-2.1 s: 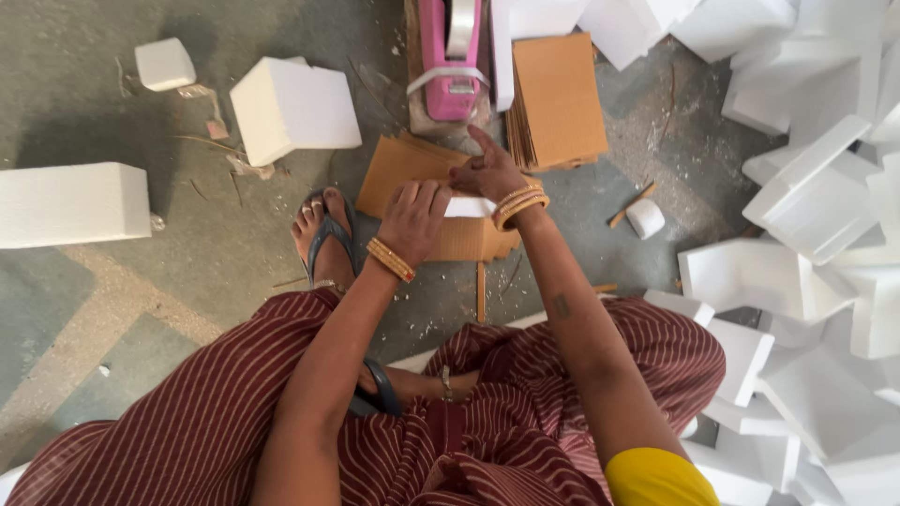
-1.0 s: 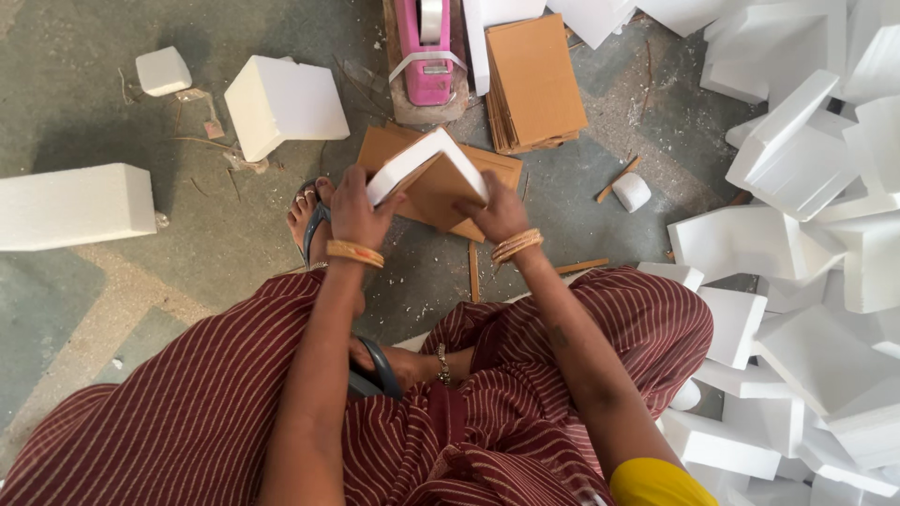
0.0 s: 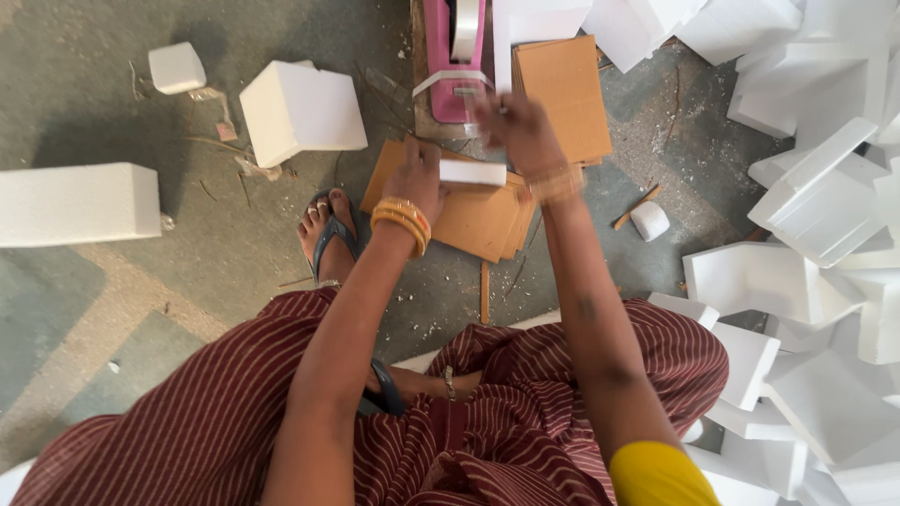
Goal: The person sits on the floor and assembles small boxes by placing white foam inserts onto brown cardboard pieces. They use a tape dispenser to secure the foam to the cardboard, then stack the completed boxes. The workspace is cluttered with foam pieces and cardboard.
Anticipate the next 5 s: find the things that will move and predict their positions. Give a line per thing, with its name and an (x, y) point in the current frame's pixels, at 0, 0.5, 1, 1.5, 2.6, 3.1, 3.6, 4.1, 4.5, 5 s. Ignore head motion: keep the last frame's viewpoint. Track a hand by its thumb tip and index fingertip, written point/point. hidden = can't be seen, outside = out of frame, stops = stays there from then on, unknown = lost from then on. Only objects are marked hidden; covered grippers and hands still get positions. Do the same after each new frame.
white foam corner with brown cardboard lining: (453, 180) (455, 158) (456, 159) (458, 191) (459, 214) (459, 217) (463, 214) (463, 214) (565, 190) (652, 312)
left hand: (442, 190)/(431, 153) (449, 164)/(432, 119) (440, 161)/(435, 124) (430, 199)/(433, 171) (444, 224)/(455, 208) (444, 225)/(453, 213) (439, 225)/(453, 210) (441, 230)/(449, 210) (493, 250)/(476, 196) (431, 246)/(423, 217)
right hand: (480, 113)/(478, 119) (463, 177)/(465, 181) (458, 177)/(485, 188) (500, 148)/(504, 123) (465, 183)/(471, 143) (458, 193)/(483, 140) (463, 195)/(464, 175) (485, 176)/(480, 184) (632, 192)/(627, 163) (698, 273)/(686, 233)

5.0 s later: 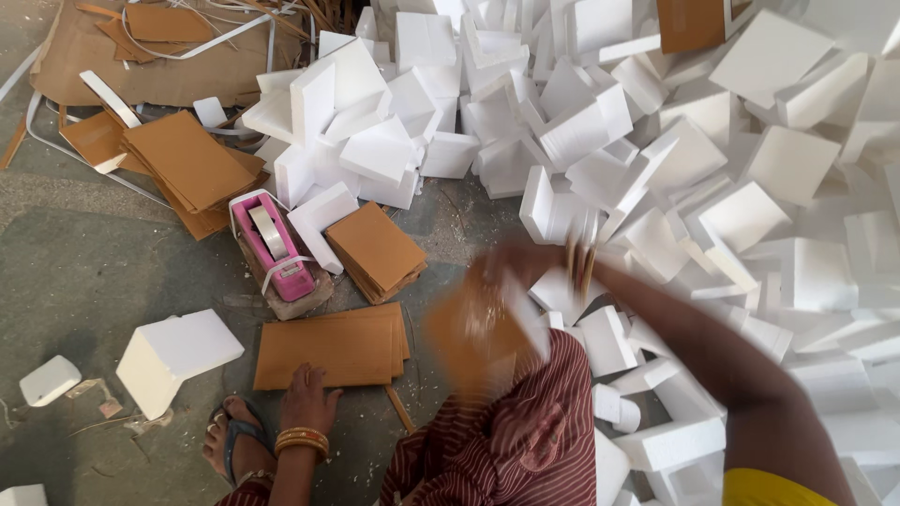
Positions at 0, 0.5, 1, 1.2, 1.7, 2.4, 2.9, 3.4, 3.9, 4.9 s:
white L-shaped foam piece: (555, 211) (555, 211) (563, 190) (537, 184) (537, 184) (537, 184) (446, 201) (400, 230) (283, 335) (347, 320)
long brown cardboard sheet: (325, 353) (325, 353) (325, 353) (325, 353) (325, 353) (325, 353) (325, 353) (325, 353) (325, 353) (339, 335)
left hand: (338, 389)/(320, 368) (338, 391)/(320, 367) (336, 393)/(319, 369) (333, 392)/(316, 367) (330, 386)/(315, 364) (333, 387)/(318, 366) (336, 395)/(315, 368) (322, 375)/(305, 359) (298, 366)/(267, 346) (328, 352)/(305, 337)
right hand: (486, 287)/(473, 269) (634, 126)/(682, 83) (583, 232)/(615, 213) (589, 234)/(618, 215) (607, 256)/(634, 233) (663, 245)/(673, 226) (502, 241)/(494, 205) (503, 239)/(513, 222) (345, 337)/(367, 311) (366, 329)/(382, 286)

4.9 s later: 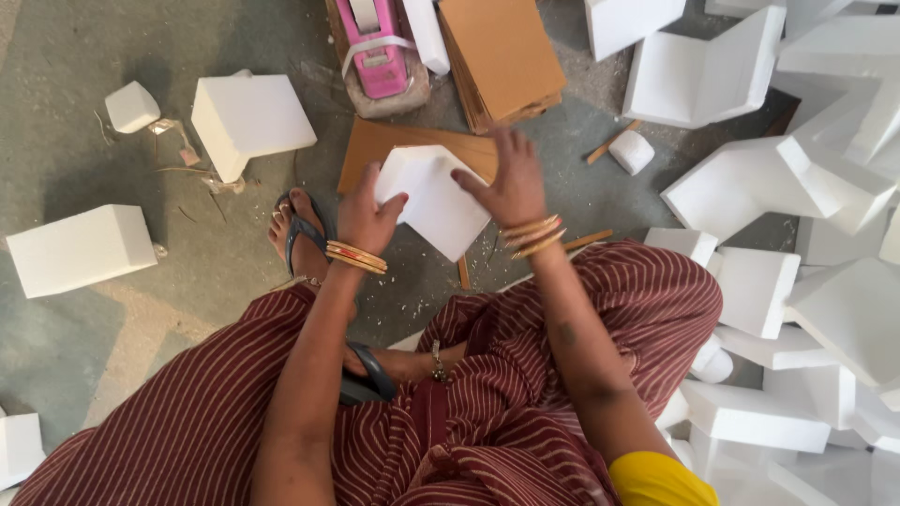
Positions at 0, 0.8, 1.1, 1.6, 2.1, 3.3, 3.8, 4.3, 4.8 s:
white L-shaped foam piece: (433, 194) (402, 176) (401, 171) (392, 162) (370, 169) (368, 172) (383, 170) (369, 170) (367, 162)
long brown cardboard sheet: (422, 176) (401, 162) (400, 140) hidden hidden hidden hidden hidden hidden
short brown cardboard sheet: (503, 51) (503, 51) (503, 51) (503, 51) (511, 58) (446, 190) (440, 191) (423, 199) (423, 200)
left hand: (405, 200)/(383, 174) (383, 204)/(366, 191) (377, 180)/(348, 167) (407, 160)/(397, 131) (405, 154)/(395, 125) (408, 180)/(401, 138) (404, 176)/(400, 145) (409, 178)/(402, 138) (407, 178)/(382, 160)
right hand: (455, 185)/(487, 134) (441, 216)/(452, 171) (448, 202)/(462, 183) (475, 136)/(520, 79) (486, 127)/(546, 55) (429, 228)/(428, 175) (424, 217)/(447, 161) (428, 174)/(440, 141) (427, 174)/(435, 146)

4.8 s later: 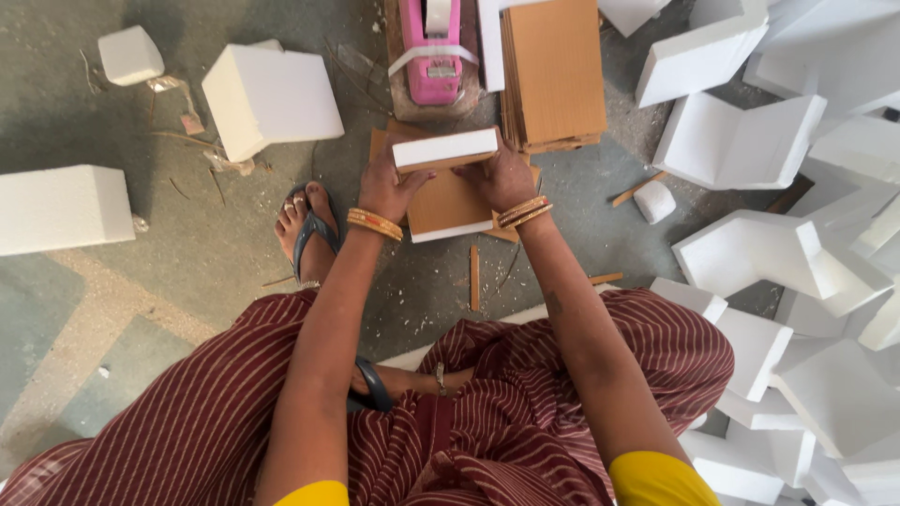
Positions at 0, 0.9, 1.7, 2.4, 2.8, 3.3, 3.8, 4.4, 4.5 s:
white L-shaped foam piece: (447, 166) (440, 171) (439, 174) (450, 173) (452, 171) (454, 180) (448, 187) (453, 197) (453, 199)
short brown cardboard sheet: (450, 197) (439, 200) (440, 196) (443, 207) (444, 206) (453, 206) (451, 212) (458, 219) (458, 221)
left hand: (436, 171)/(414, 146) (419, 174)/(411, 141) (428, 167)/(415, 144) (435, 174)/(430, 145) (432, 172)/(430, 147) (426, 172)/(432, 152) (425, 179)/(433, 162) (429, 196)/(436, 174) (429, 194)/(436, 171)
right hand: (456, 170)/(469, 141) (448, 169)/(466, 142) (457, 38)/(457, 57) (456, 185)/(456, 185) (456, 177)/(487, 175) (485, 120)/(497, 73) (448, 118)/(470, 51) (452, 155)/(451, 123) (453, 156)/(451, 123)

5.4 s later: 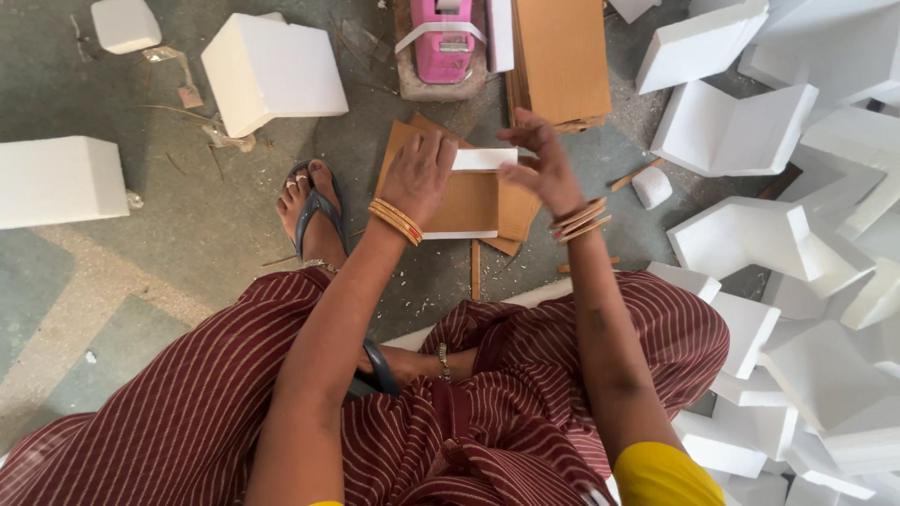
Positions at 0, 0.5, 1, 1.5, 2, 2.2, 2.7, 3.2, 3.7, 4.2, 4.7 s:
white L-shaped foam piece: (461, 177) (463, 172) (434, 146) (439, 165) (456, 172) (461, 176) (465, 171) (463, 159) (458, 152) (460, 158) (462, 187)
short brown cardboard sheet: (461, 201) (459, 201) (431, 156) (434, 190) (454, 204) (455, 205) (458, 205) (457, 198) (452, 193) (454, 193) (460, 213)
left hand: (442, 168)/(449, 147) (444, 169)/(447, 147) (400, 181)/(376, 174) (482, 237)/(471, 233) (451, 147)/(455, 124) (448, 153)/(450, 134) (444, 151)/(447, 124) (444, 150)/(441, 128) (441, 153)/(430, 122) (445, 150)/(435, 119) (451, 183)/(442, 160)
right hand: (504, 167)/(519, 113) (462, 181)/(488, 137) (475, 203)/(507, 155) (472, 167)/(466, 129) (474, 169)/(472, 132) (470, 173)/(482, 141) (473, 174)/(482, 142) (476, 157)/(485, 120) (470, 154)/(482, 111) (511, 127)/(509, 88) (494, 29)/(484, 49)

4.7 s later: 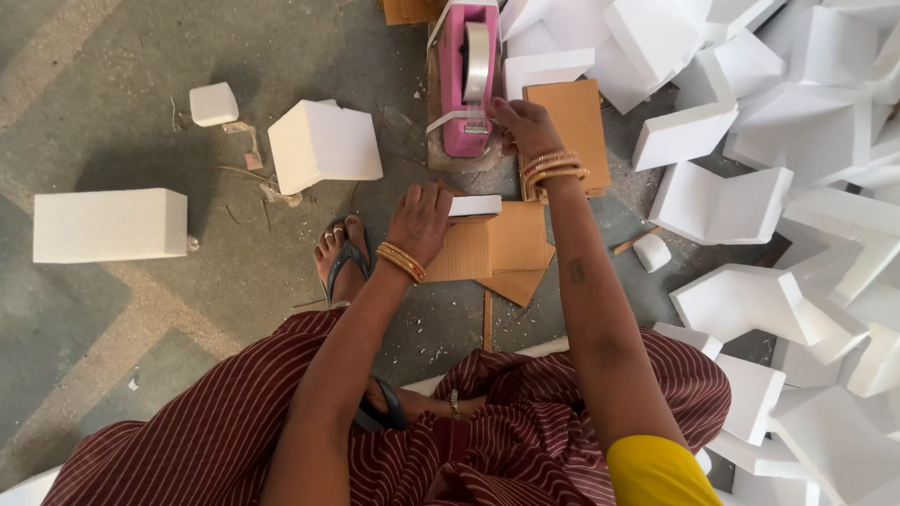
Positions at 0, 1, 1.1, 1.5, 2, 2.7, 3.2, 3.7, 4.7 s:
white L-shaped foam piece: (461, 225) (465, 196) (465, 197) (461, 205) (463, 209) (467, 228) (475, 222) (460, 192) (465, 202)
short brown cardboard sheet: (458, 247) (455, 230) (455, 232) (456, 232) (459, 236) (460, 252) (465, 247) (461, 214) (460, 213)
left hand: (453, 221)/(446, 201) (448, 195)/(447, 169) (446, 193)/(448, 170) (439, 194)/(446, 178) (444, 197)/(449, 183) (452, 213)/(461, 193) (454, 210)/(464, 189) (436, 206)/(415, 181) (458, 204)/(446, 173)
right hand: (497, 102)/(488, 117) (467, 202)/(486, 209) (463, 209)/(495, 208) (513, 177)/(520, 149) (470, 150)/(502, 94) (476, 204)/(480, 180) (469, 223)/(495, 183) (476, 231)/(496, 207) (477, 86)/(479, 99)

